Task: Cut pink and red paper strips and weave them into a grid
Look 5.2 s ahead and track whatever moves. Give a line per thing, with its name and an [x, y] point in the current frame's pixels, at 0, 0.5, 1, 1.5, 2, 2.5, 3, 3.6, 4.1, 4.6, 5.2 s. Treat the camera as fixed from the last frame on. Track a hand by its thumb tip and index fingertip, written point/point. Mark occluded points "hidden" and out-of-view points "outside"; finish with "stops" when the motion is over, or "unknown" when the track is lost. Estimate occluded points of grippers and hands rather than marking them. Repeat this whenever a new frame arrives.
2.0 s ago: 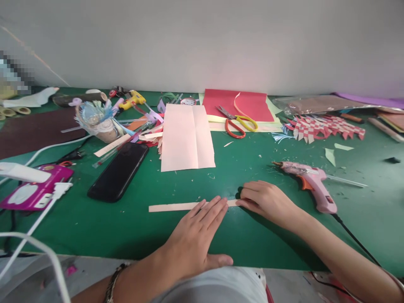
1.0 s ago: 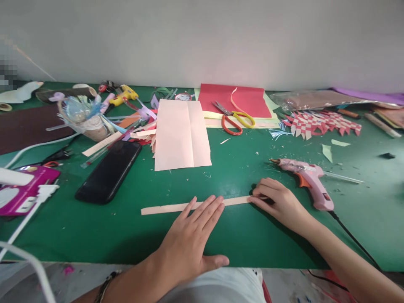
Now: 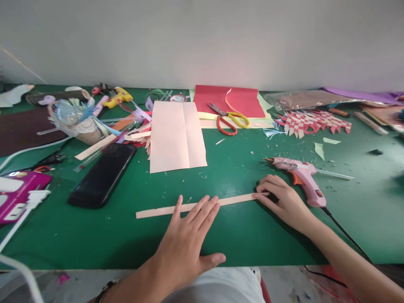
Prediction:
pale pink paper strip: [197, 205] [196, 205] [204, 204] [202, 207] [204, 206] [201, 205] [205, 202] [204, 203] [204, 208] [172, 210] [197, 210]
left hand: [228, 261]/[224, 206] [227, 259]/[224, 206] [205, 258]/[206, 208] [198, 259]/[200, 209] [173, 255]/[178, 212] [157, 238]/[161, 211] [197, 213]/[198, 196] [206, 208]/[193, 225] [202, 211]/[202, 229] [176, 212]/[174, 229] [192, 212]/[191, 219]
right hand: [255, 192]/[259, 198] [255, 193]/[260, 197] [254, 194]/[254, 187] [207, 247]/[201, 205] [251, 228]/[247, 196] [240, 214]/[234, 197] [221, 198]/[221, 203] [207, 204]/[214, 209] [231, 203]/[231, 210] [262, 180]/[264, 191] [216, 205]/[219, 213]

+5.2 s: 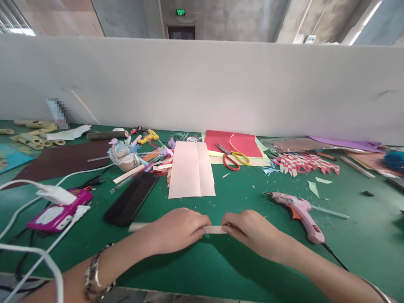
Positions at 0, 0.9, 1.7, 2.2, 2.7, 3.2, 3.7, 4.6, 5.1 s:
pale pink paper strip: [211, 229] [213, 215] [218, 221] [217, 225] [209, 223] [216, 220] [213, 223] [208, 212] [217, 211]
left hand: [209, 228]/[207, 237] [166, 204]/[163, 213] [217, 218]/[208, 234] [211, 223]/[208, 242] [202, 221]/[194, 241] [216, 219]/[209, 224] [208, 217]/[202, 228] [183, 194]/[187, 187] [216, 213]/[205, 228]
right hand: [227, 226]/[229, 235] [253, 216]/[264, 228] [236, 214]/[233, 222] [244, 222]/[245, 231] [233, 219]/[232, 223] [218, 218]/[224, 231] [215, 221]/[224, 235] [235, 214]/[239, 226] [227, 211]/[230, 220]

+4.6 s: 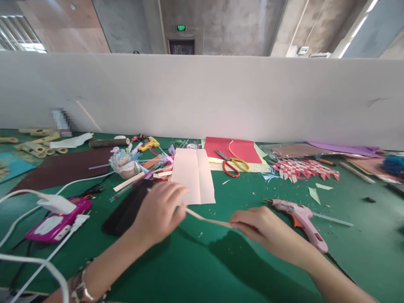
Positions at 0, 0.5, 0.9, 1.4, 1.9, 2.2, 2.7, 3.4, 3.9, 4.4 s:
pale pink paper strip: [208, 221] [217, 220] [218, 223] [215, 231] [215, 233] [214, 219] [218, 202] [221, 234] [220, 239] [187, 227]
left hand: [183, 202]/[188, 195] [216, 222]/[205, 238] [208, 223]/[208, 243] [210, 228]/[198, 249] [206, 226]/[196, 235] [172, 208]/[168, 220] [190, 213]/[190, 214] [218, 235]/[206, 248] [218, 236]/[213, 259] [185, 226]/[183, 245]
right hand: [236, 223]/[239, 236] [227, 220]/[230, 229] [249, 217]/[249, 227] [234, 228]/[235, 231] [227, 229]/[233, 242] [250, 220]/[260, 236] [245, 217]/[248, 229] [231, 225]/[223, 224] [234, 238]/[235, 246] [273, 212]/[270, 217]

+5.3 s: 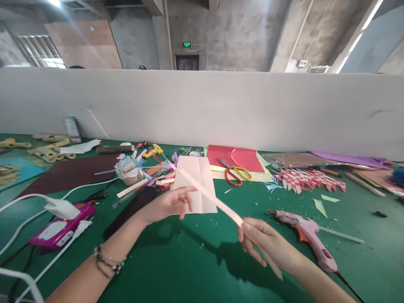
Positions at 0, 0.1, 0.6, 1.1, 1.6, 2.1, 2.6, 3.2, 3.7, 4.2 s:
pale pink paper strip: [227, 210] [222, 218] [238, 228] [237, 224] [236, 230] [225, 230] [224, 226] [203, 238] [199, 234] [215, 232]
left hand: [187, 203]/[197, 193] [201, 203]/[210, 193] [234, 192]/[232, 200] [233, 190]/[232, 196] [229, 194]/[231, 202] [224, 191]/[225, 198] [224, 175]/[221, 183] [216, 163]/[213, 174] [214, 162]/[207, 174] [220, 162]/[218, 176]
right hand: [242, 223]/[241, 243] [232, 226]/[231, 248] [234, 163]/[233, 168] [228, 157]/[228, 160] [226, 165]/[228, 171] [224, 162]/[230, 171] [227, 166]/[229, 174] [219, 166]/[221, 176] [216, 169]/[220, 177] [224, 161]/[224, 171]

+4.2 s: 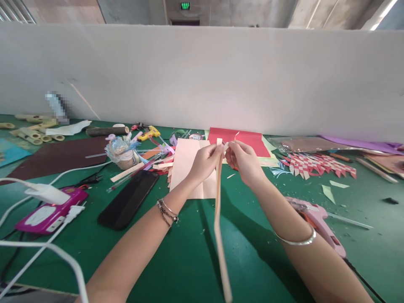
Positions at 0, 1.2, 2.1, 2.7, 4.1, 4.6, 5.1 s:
pale pink paper strip: [217, 221] [212, 203] [212, 182] [214, 173] [224, 151] [220, 154] [220, 157]

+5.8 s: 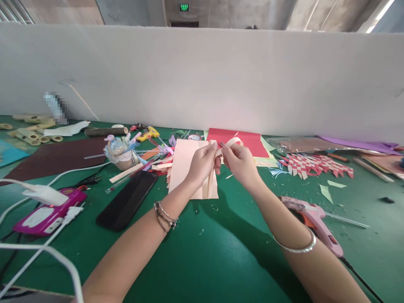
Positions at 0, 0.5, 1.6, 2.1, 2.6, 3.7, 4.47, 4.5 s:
pale pink paper strip: [218, 153] [219, 147] [223, 149] [219, 151] [221, 147] [218, 154] [196, 170] [196, 170]
left hand: [218, 142]/[218, 160] [222, 145]/[219, 164] [221, 143]/[221, 161] [218, 141]/[216, 160] [221, 146]/[216, 167] [218, 142]/[215, 162] [194, 127]/[194, 145] [195, 128]/[196, 144]
right hand: [224, 148]/[229, 160] [222, 147]/[228, 159] [230, 145]/[233, 158] [224, 150]/[231, 163] [221, 145]/[227, 160] [224, 144]/[226, 162] [219, 154]/[228, 169] [218, 159]/[227, 172]

